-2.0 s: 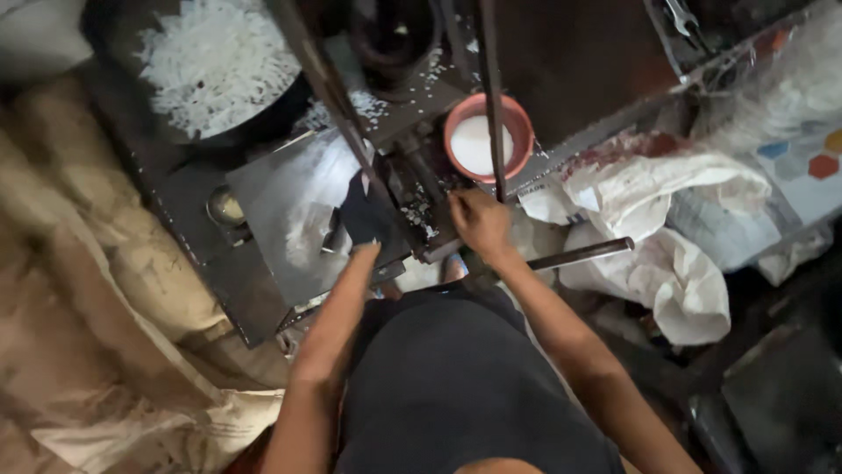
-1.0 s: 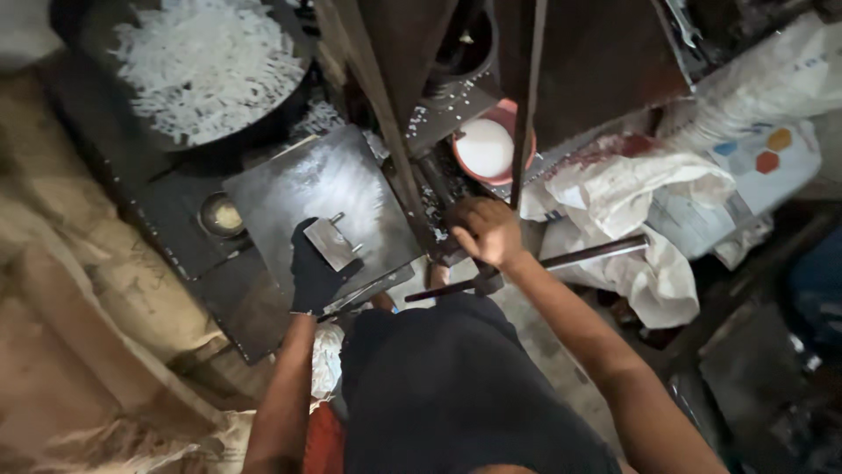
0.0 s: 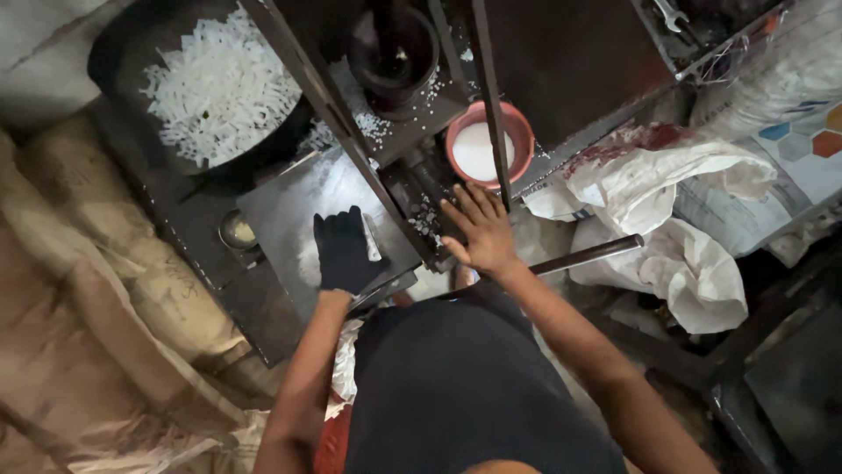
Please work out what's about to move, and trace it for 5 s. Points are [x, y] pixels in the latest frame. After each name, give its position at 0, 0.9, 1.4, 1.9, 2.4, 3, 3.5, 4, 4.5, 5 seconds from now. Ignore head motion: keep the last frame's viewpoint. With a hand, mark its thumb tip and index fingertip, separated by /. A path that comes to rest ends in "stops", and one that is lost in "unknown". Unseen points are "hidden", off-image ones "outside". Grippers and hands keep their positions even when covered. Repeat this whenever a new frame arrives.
steel mold block with pins: [364, 238] [322, 245] [325, 239] [327, 242] [324, 240] [308, 258] [316, 244] stops
flat steel mold plate: [370, 152] [370, 152] hidden hidden hidden hidden hidden hidden hidden [350, 236]
white molded plastic piece: hidden hidden [345, 242] [352, 247] [362, 235] hidden hidden hidden hidden hidden
left hand: [388, 262]/[357, 208] [295, 228]/[294, 222] [297, 223]/[296, 220] [301, 225]/[302, 224] [289, 258]/[282, 246] [332, 266]/[289, 257] [317, 281]/[276, 280] [342, 289]/[318, 288] [381, 166]/[370, 155] [364, 246]/[348, 235]
right hand: [445, 236]/[448, 201] [365, 268]/[366, 265] [350, 245]/[350, 250] [363, 250]/[362, 257] [372, 239]/[370, 246] [313, 245]/[286, 240] [349, 264]/[338, 255] [448, 203]/[450, 194] [451, 205]/[451, 195] [413, 255]/[407, 241]

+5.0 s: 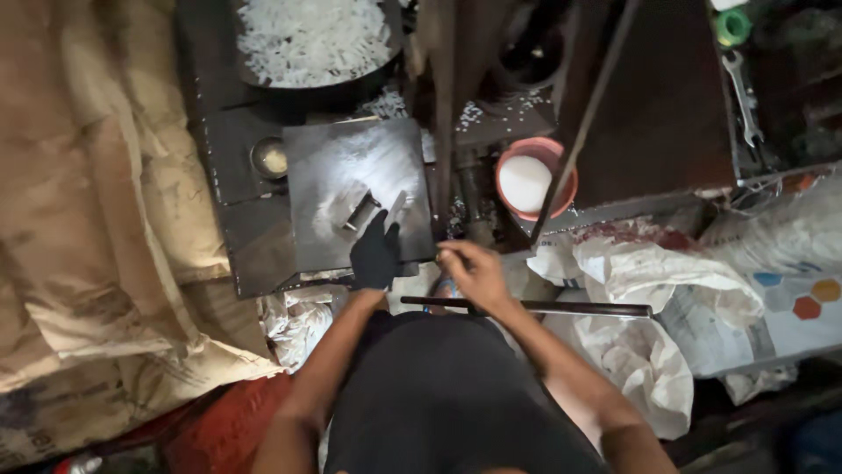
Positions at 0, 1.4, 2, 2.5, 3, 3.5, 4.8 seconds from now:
steel mold block with pins: [353, 211] [424, 138] [440, 132] [452, 137] [433, 157] stops
steel T-bar screw handle: [489, 305] [489, 305] [489, 305] [489, 305] [474, 314] [478, 311] [507, 303]
left hand: [396, 227]/[385, 211] [425, 163]/[406, 128] [442, 147]/[430, 129] [442, 151]/[444, 144] [392, 265]/[394, 258] [415, 269]/[423, 270] [472, 227]/[462, 211]
right hand: [445, 251]/[444, 237] [493, 211]/[497, 209] [495, 217]/[498, 212] [499, 213]/[503, 210] [517, 312]/[523, 303] [540, 292]/[522, 286] [680, 249]/[671, 247]

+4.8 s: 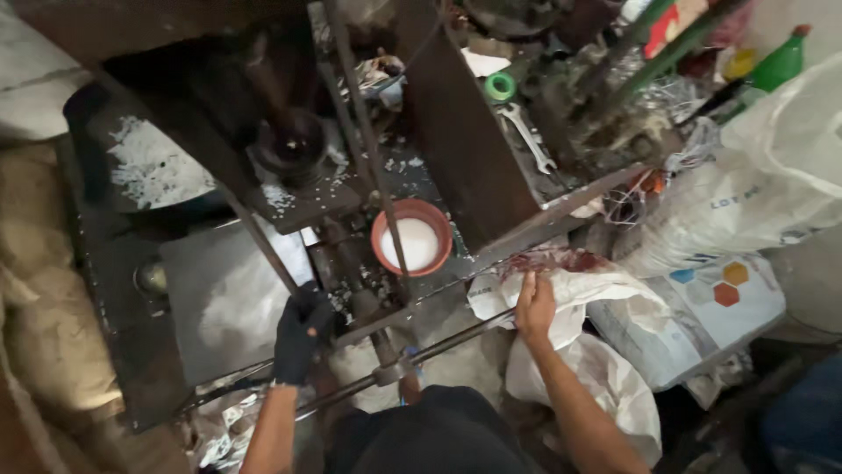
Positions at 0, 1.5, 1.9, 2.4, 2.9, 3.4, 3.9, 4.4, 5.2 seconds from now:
steel T-bar screw handle: [392, 371] [385, 382] [385, 382] [385, 382] [385, 382] [395, 371] [408, 378] [419, 371] [413, 373]
long green machine lever: [671, 55] [647, 60] [647, 67] [648, 58] [644, 32] [644, 32] hidden hidden hidden
left hand: [324, 309]/[317, 295] [315, 296]/[326, 305] [315, 299]/[326, 306] [314, 297]/[323, 300] [309, 295]/[314, 295] [318, 433]/[302, 425] [322, 419]/[312, 418] [323, 412]/[318, 410] [231, 346]/[208, 338]
right hand: [534, 271]/[532, 270] [646, 16]/[651, 32] [648, 21]/[646, 21] [640, 14]/[647, 9] [682, 109]/[683, 129] [684, 93]/[677, 105] [532, 277]/[532, 268] [545, 276]/[529, 291] [258, 426]/[264, 422]

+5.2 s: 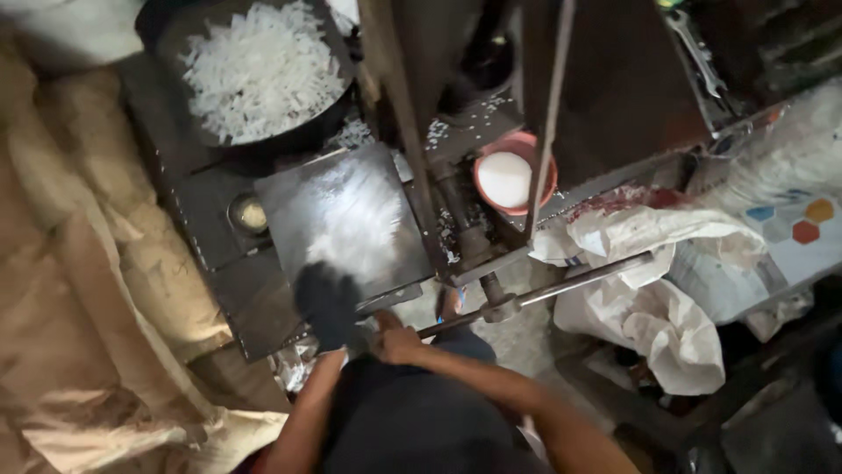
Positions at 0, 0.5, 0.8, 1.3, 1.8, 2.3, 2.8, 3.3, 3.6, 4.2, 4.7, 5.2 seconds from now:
steel mold block with pins: [403, 167] [403, 167] [392, 173] [376, 196] [359, 220] [341, 243] [341, 239] [339, 241] [335, 237] [326, 234] [334, 238] [334, 238]
flat steel mold plate: hidden hidden hidden hidden hidden hidden hidden hidden hidden [340, 247] [363, 258] [397, 184]
left hand: [350, 280]/[327, 272] [337, 277]/[300, 266] [419, 196]/[388, 176] [408, 180]/[384, 158] [370, 233]/[337, 214] [353, 262]/[318, 241] [353, 260]/[317, 238] [346, 255]/[316, 234] [346, 252]/[309, 241] [309, 321]/[310, 314] [369, 277]/[355, 254] [403, 195]/[397, 180]
right hand: [371, 354]/[372, 350] [445, 237]/[439, 240] [470, 150]/[468, 146] [451, 159]/[444, 164] [454, 167]/[447, 161] [428, 157]/[435, 157] [429, 163]/[435, 163] [512, 152]/[506, 150] [495, 168]/[494, 169] [324, 266]/[349, 212] [376, 282]/[385, 249] [468, 228]/[481, 210]

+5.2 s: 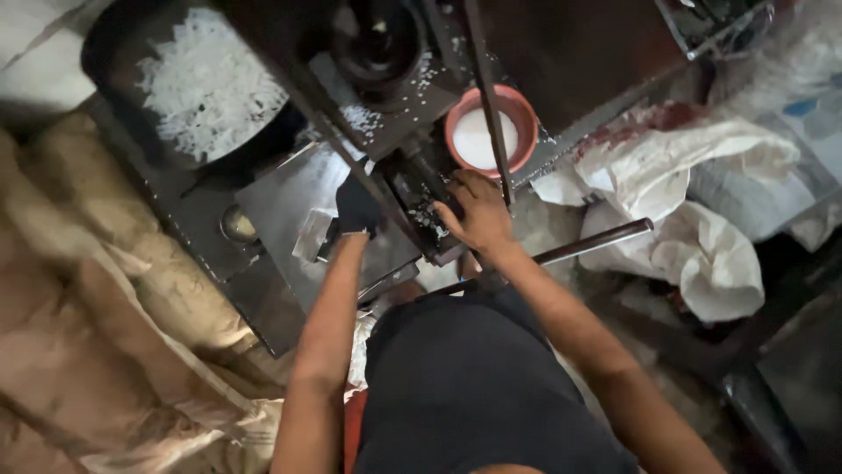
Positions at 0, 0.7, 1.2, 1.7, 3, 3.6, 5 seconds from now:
steel mold block with pins: [314, 236] [311, 240] [330, 248] [340, 231] [320, 247] [319, 243] [313, 247]
left hand: [375, 179]/[366, 164] [332, 265]/[294, 220] [322, 242]/[323, 226] [359, 260]/[320, 200] [284, 235]/[291, 233] [289, 239]/[287, 233] [372, 262]/[363, 256]
right hand: [437, 207]/[449, 185] [439, 213]/[439, 196] [436, 215]/[437, 200] [436, 207]/[441, 205] [332, 247]/[337, 255] [363, 252]/[362, 257] [390, 254]/[387, 249]

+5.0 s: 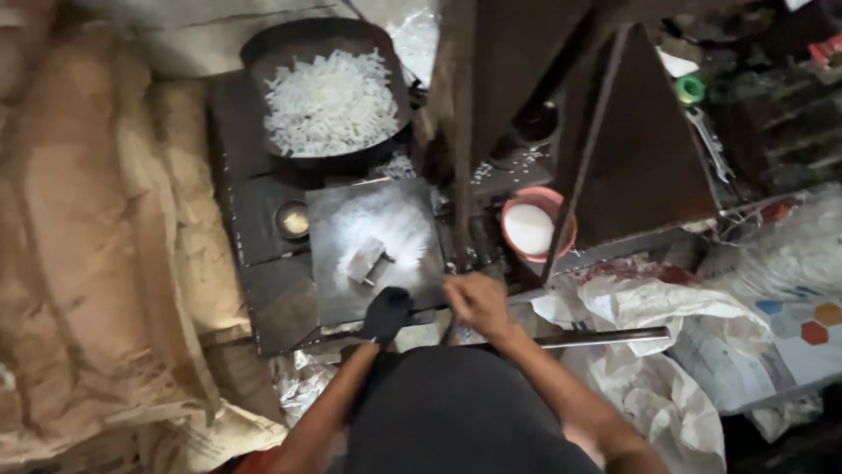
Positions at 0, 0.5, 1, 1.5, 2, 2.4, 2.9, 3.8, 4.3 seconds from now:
steel mold block with pins: [367, 261] [367, 261] [367, 261] [367, 252] [395, 225] [436, 181] [455, 185] [430, 207] hidden
flat steel mold plate: hidden hidden [396, 265] [385, 255] [403, 234] hidden hidden hidden hidden
steel T-bar screw handle: [513, 344] [513, 344] [513, 344] [513, 344] [513, 344] [513, 344] [513, 344] [488, 350] [500, 347]
left hand: [407, 293]/[400, 286] [443, 207]/[436, 202] [388, 293]/[375, 280] [366, 269]/[348, 250] [397, 252]/[377, 223] [441, 201]/[415, 174] [460, 193]/[450, 177] [399, 297]/[402, 290] [422, 377]/[421, 370]
right hand: [448, 284]/[447, 278] [506, 260]/[510, 257] [413, 291]/[418, 266] [379, 265]/[395, 245] [497, 254]/[498, 246] [503, 249]/[505, 244] [508, 252]/[510, 248] [508, 315]/[502, 319] [661, 306]/[636, 299]

